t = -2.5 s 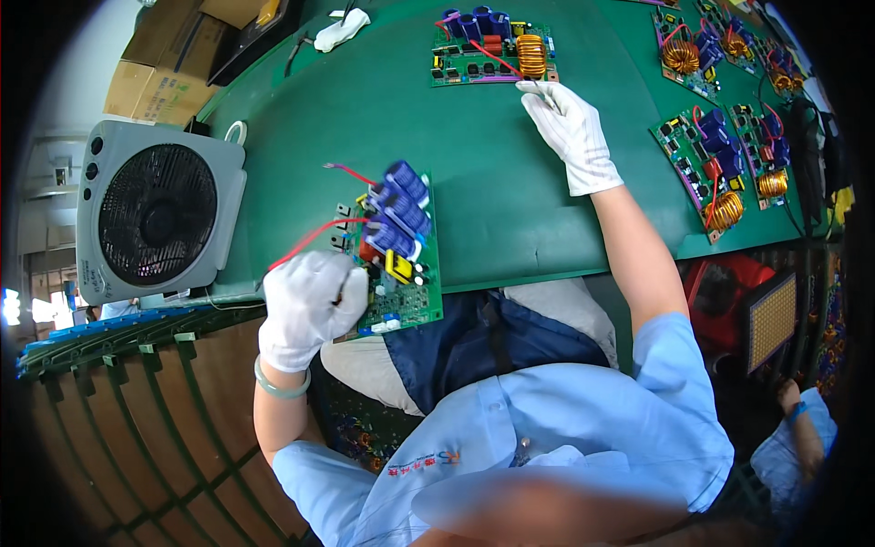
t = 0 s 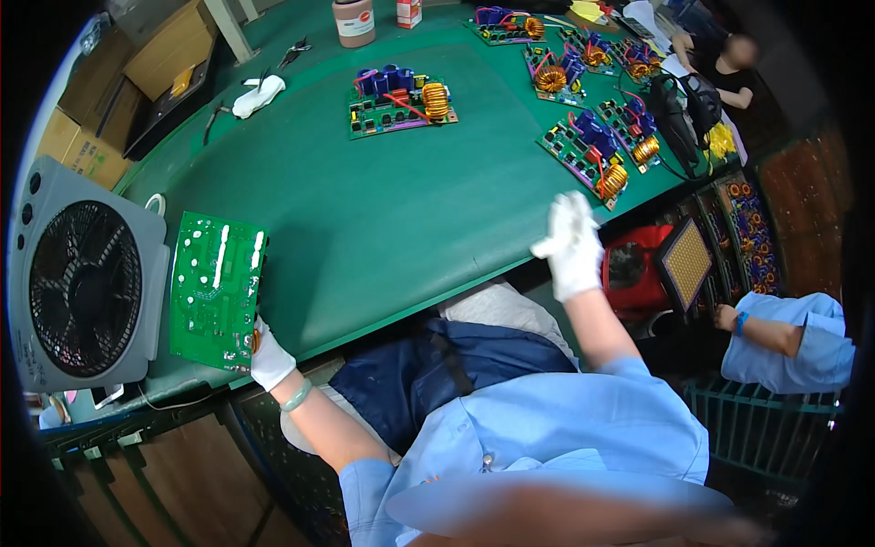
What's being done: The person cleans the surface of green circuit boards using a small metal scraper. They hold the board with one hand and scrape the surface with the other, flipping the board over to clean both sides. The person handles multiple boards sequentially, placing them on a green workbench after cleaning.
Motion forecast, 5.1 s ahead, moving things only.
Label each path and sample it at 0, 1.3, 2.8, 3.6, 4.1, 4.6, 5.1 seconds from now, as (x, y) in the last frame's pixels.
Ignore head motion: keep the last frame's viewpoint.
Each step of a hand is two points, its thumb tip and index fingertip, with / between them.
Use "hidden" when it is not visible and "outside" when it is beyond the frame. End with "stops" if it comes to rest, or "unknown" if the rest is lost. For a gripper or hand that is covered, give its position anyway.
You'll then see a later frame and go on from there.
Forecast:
green circuit board with copper coil and blue capacitors: (217, 290) (367, 265) stops
left hand: (252, 312)/(229, 302) (269, 316)/(275, 279) (279, 303)/(289, 274) (292, 297)/(301, 274) (297, 293)/(306, 274) (301, 291)/(310, 274) (305, 288)/(313, 274)
right hand: (567, 214)/(575, 196) (428, 197)/(425, 189) (440, 201)/(428, 173) (442, 189)/(429, 153) (441, 197)/(423, 164) (446, 185)/(429, 161) (455, 172)/(456, 173)

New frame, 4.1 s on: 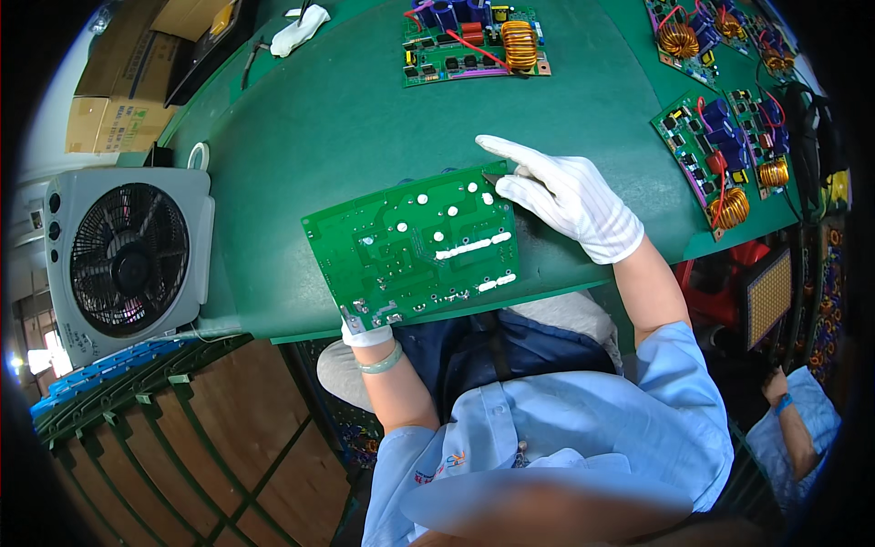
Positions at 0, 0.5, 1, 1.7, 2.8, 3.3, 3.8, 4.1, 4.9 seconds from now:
green circuit board with copper coil and blue capacitors: (414, 248) (412, 248) (418, 242) (433, 235) (437, 232) (420, 228) (414, 230) stops
small metal scraper blade: (494, 181) hidden hidden (569, 110) (540, 147) (435, 208) (402, 214) (400, 216) (549, 161)
left hand: (334, 272)/(345, 252) (339, 268)/(350, 251) (346, 261)/(356, 246) (363, 254)/(374, 243) (382, 256)/(380, 243) (356, 262)/(374, 242) (358, 283)/(370, 252) (361, 283)/(375, 252) (359, 271)/(373, 246)
right hand: (508, 189)/(489, 141) (517, 176)/(498, 136) (534, 153)/(537, 152) (543, 126)/(544, 114) (518, 162)/(508, 145) (468, 206)/(432, 186) (419, 224)/(407, 199) (417, 227)/(407, 201) (503, 159)/(520, 158)

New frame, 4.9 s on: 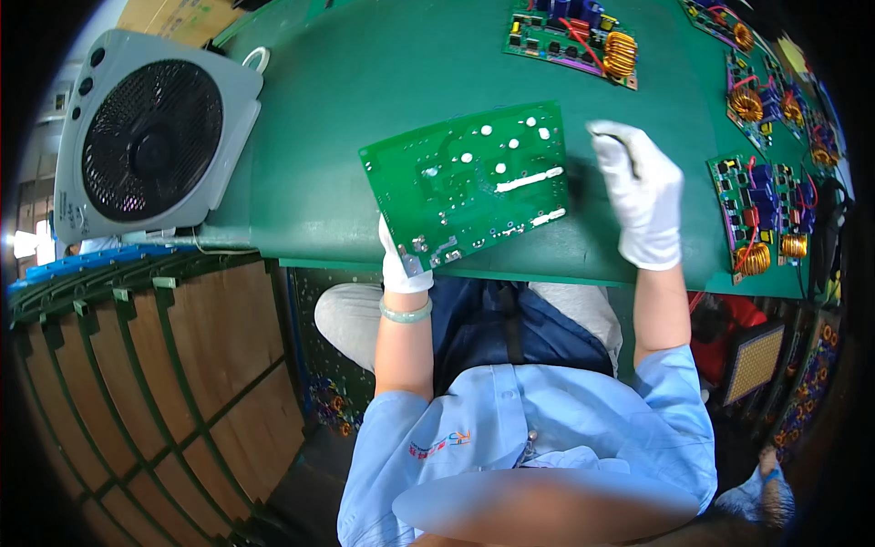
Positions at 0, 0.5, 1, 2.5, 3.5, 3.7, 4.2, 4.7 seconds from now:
green circuit board with copper coil and blue capacitors: (469, 185) (457, 166) (454, 166) hidden (478, 185) (475, 186) (472, 188) (467, 189)
small metal scraper blade: (627, 159) (690, 167) (658, 176) (603, 216) (604, 218) (604, 218) (605, 221) (603, 228)
right hand: (593, 141)/(603, 147) (654, 150)/(655, 137) (628, 165)/(628, 152) (575, 223)/(569, 187) (579, 225)/(570, 193) (583, 224)/(571, 198) (582, 228)/(569, 199) (581, 229)/(565, 205)

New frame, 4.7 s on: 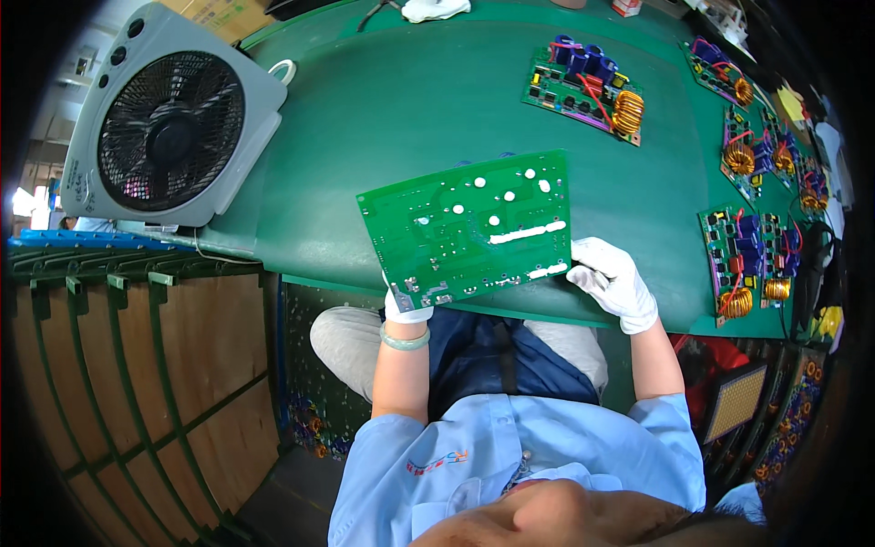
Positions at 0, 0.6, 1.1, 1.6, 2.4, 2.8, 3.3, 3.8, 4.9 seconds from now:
green circuit board with copper coil and blue capacitors: (472, 228) (460, 224) (459, 220) (460, 220) (428, 205) (331, 207) (350, 226) (355, 227) (361, 225)
small metal scraper blade: (596, 273) (592, 281) (590, 285) (589, 277) (559, 244) (547, 235) hidden hidden hidden
left hand: (409, 246)/(413, 233) (404, 238)/(407, 227) (395, 215)/(395, 208) (392, 216)/(388, 209) (382, 211)/(383, 199) (314, 234)/(307, 227) (311, 252)/(311, 246) (317, 254)/(325, 246) (314, 252)/(325, 240)
right hand: (576, 274)/(563, 251) (573, 279)/(559, 251) (573, 278)/(561, 247) (574, 278)/(562, 247) (564, 251)/(554, 224) (558, 244)/(546, 221) (572, 245)/(560, 223) (584, 234)/(576, 215) (584, 234)/(578, 214)

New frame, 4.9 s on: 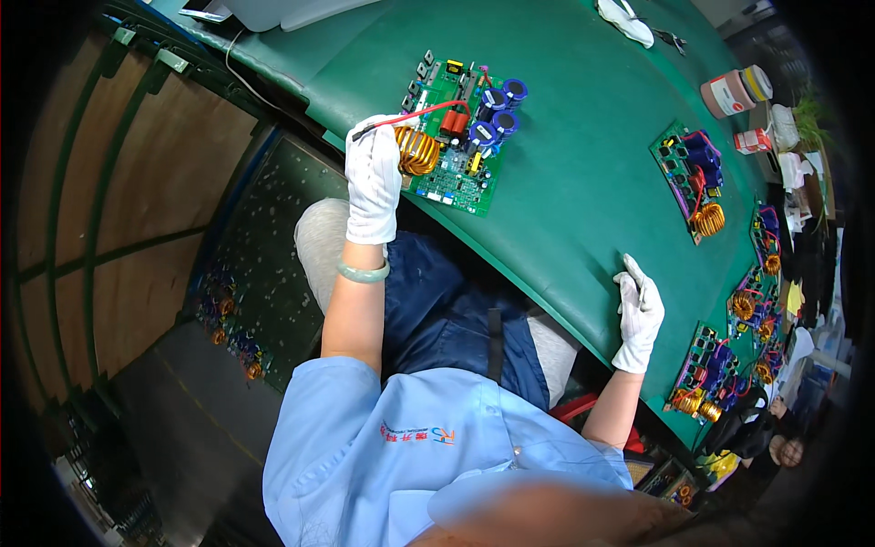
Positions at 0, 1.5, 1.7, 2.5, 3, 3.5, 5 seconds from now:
green circuit board with copper coil and blue capacitors: (454, 137) (441, 89) (434, 90) (443, 91) (431, 86) (429, 87) (535, 140)
small metal scraper blade: hidden (577, 225) (538, 179) (643, 441) (649, 411) (653, 381) (636, 459)
left hand: (384, 129)/(401, 125) (429, 99)/(396, 80) (415, 96)/(384, 78) (419, 92)/(387, 77) (404, 88)/(372, 70) (402, 90)/(371, 73) (616, 406)/(650, 394)
right hand: (625, 279)/(627, 260) (533, 237)/(516, 181) (507, 180)/(505, 153) (644, 412)/(652, 399) (545, 183)/(544, 155) (647, 352)/(661, 342) (647, 444)/(655, 428)

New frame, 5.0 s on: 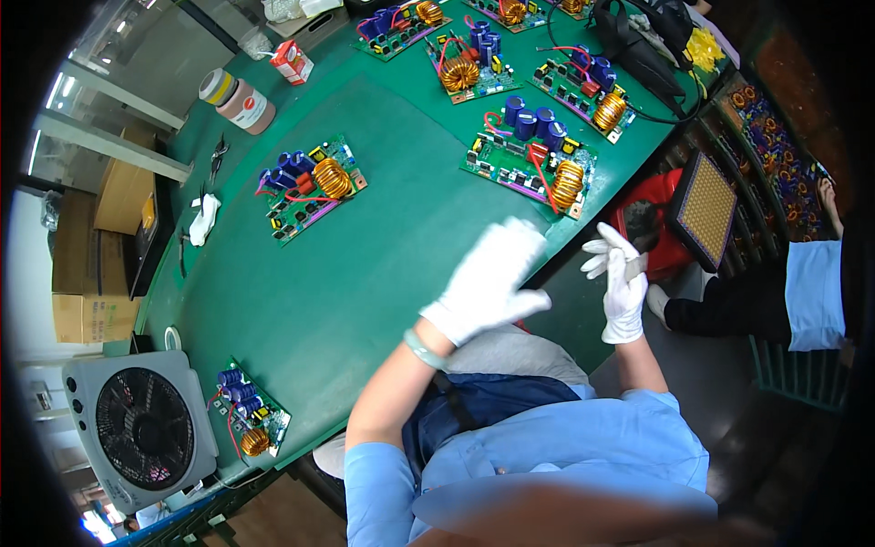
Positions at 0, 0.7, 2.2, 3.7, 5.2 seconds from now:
green circuit board with copper coil and blue capacitors: (250, 414) (250, 414) (268, 409) stops
small metal scraper blade: (636, 267) (648, 266) (398, 321) hidden hidden
left hand: (541, 304)/(541, 249) (577, 360)/(586, 322) (282, 415)/(257, 421) (285, 412)/(258, 421) (267, 433)/(258, 424)
right hand: (617, 250)/(603, 227) (628, 249)/(612, 222) (401, 315)/(381, 307) (422, 295)/(410, 289) (423, 294)/(406, 286)

